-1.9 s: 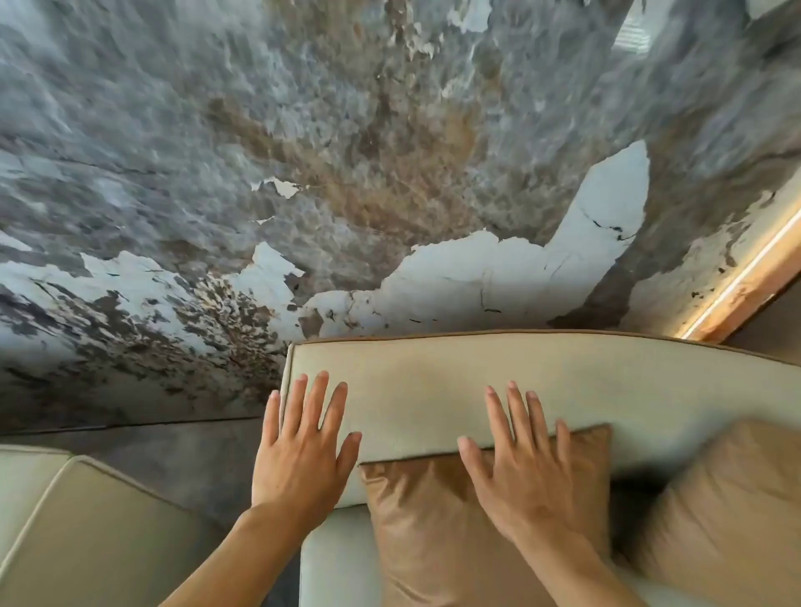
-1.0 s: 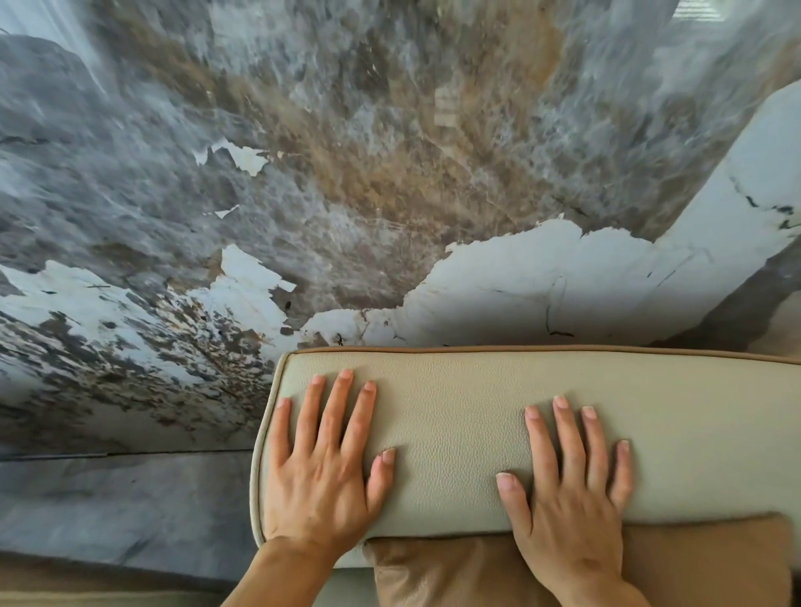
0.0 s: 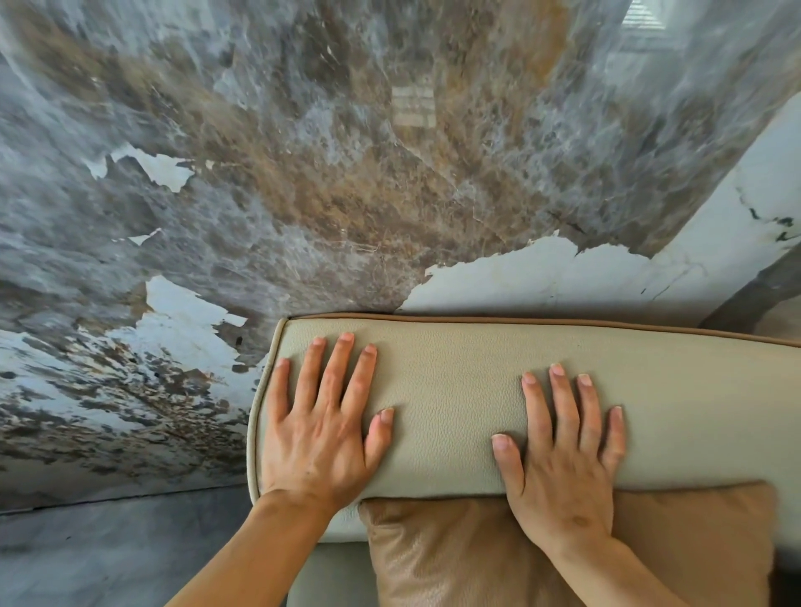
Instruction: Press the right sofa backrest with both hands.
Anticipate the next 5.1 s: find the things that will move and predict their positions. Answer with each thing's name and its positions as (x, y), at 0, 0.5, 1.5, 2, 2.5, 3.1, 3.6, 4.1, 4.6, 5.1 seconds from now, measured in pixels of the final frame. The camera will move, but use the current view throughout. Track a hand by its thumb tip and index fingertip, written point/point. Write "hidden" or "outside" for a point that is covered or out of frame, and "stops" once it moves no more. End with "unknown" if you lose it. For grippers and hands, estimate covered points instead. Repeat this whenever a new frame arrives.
cream leather chaise sofa with rounded seat: (657, 438) outside outside (788, 536) (747, 521) (712, 502) (684, 483) (674, 483) (664, 530) (664, 530)
left hand: (383, 402)/(360, 349) (385, 415)/(358, 360) outside outside outside/(798, 393) outside/(788, 376) outside/(773, 357) outside/(773, 355) outside outside
right hand: (503, 424)/(535, 373) (544, 475)/(580, 401) outside outside outside outside outside outside outside outside

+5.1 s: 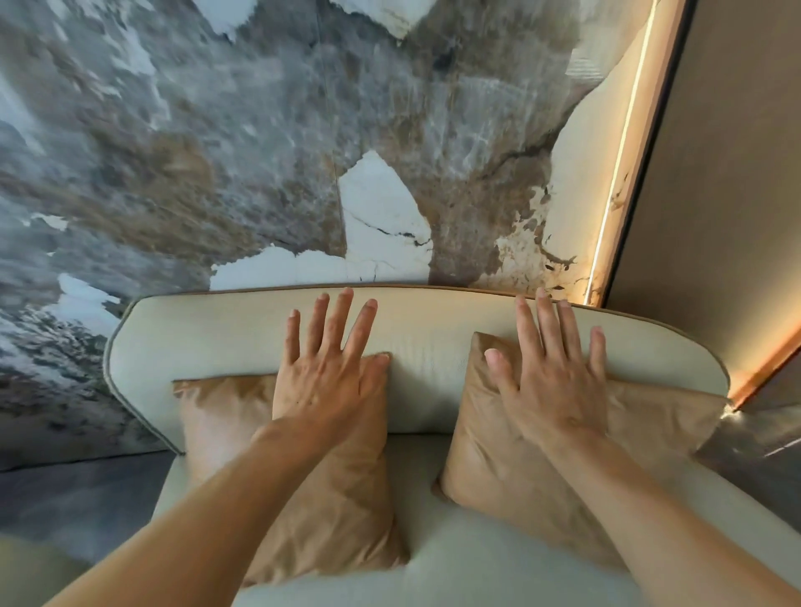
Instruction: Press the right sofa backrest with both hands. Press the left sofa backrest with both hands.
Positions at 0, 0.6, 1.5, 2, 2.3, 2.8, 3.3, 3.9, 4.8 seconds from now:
cream leather sofa with curved armrest: (31, 573) (31, 573) (31, 573) (31, 573) (31, 573) (31, 573) (31, 573) outside outside
left hand: (380, 350)/(363, 295) outside unknown
right hand: (498, 348)/(525, 297) outside/(210, 111) unknown

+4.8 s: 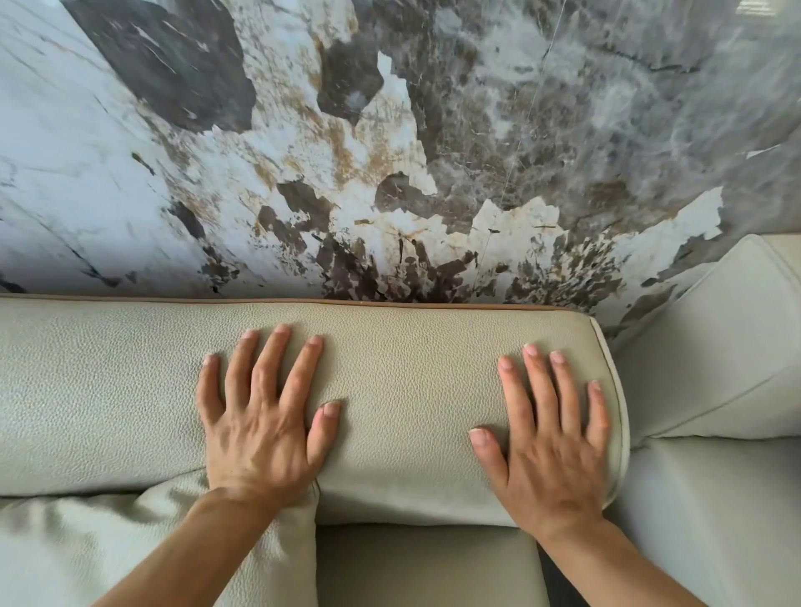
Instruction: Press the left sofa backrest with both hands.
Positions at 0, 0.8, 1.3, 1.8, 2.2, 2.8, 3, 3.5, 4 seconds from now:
cream leather sofa with curved armrest: (350, 488) (361, 448) (356, 434) (349, 435) outside stops
left hand: (330, 392)/(305, 333) (335, 319)/(310, 272) (335, 301)/(311, 257) (337, 303)/(312, 263) (331, 334)/(297, 273) unknown
right hand: (480, 416)/(513, 353) (461, 330)/(486, 280) (456, 308)/(479, 261) (454, 314)/(476, 264) (472, 311)/(493, 247) unknown

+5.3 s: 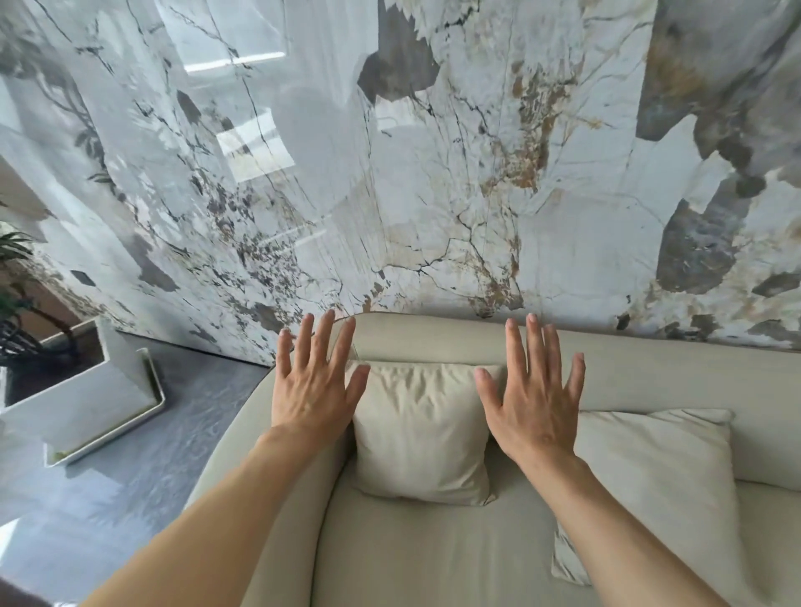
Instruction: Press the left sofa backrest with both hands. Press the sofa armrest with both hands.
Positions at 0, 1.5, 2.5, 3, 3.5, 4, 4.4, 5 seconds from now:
cream leather sofa with curved armrest: (519, 501) (547, 434) (510, 536) stops
left hand: (363, 361)/(346, 315) (401, 349)/(397, 324) (400, 330)/(399, 310) (339, 333)/(340, 307) (277, 325)/(284, 294) (292, 316)/(306, 288) (297, 299)/(318, 279) (252, 296)/(282, 278)
right hand: (481, 366)/(513, 322) (435, 356)/(452, 335) (433, 340)/(451, 321) (388, 342)/(411, 321) (338, 341)/(376, 319) (333, 344)/(375, 330) (313, 325)/(349, 320) (234, 318)/(259, 318)

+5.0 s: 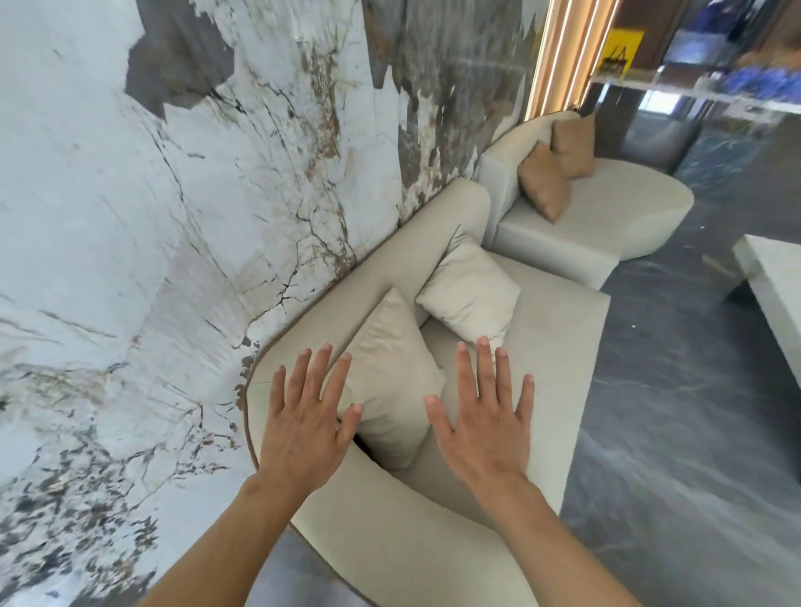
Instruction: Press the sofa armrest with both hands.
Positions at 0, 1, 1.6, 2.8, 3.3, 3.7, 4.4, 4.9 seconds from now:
cream leather sofa with curved armrest: (457, 369) (457, 369) (457, 369) (454, 403) (459, 386) (459, 376) (459, 360) (449, 359)
left hand: (352, 403)/(340, 360) (272, 466)/(286, 418) (320, 512)/(331, 469) (348, 469)/(357, 439) (366, 441)/(375, 415) (379, 419)/(386, 395) (402, 385)/(408, 364) (402, 386)/(408, 364)
right hand: (433, 394)/(469, 344) (334, 507)/(398, 472) (353, 548)/(397, 519) (389, 504)/(422, 486) (406, 473)/(437, 456) (416, 448)/(446, 433) (438, 410)/(464, 397) (437, 409)/(464, 397)

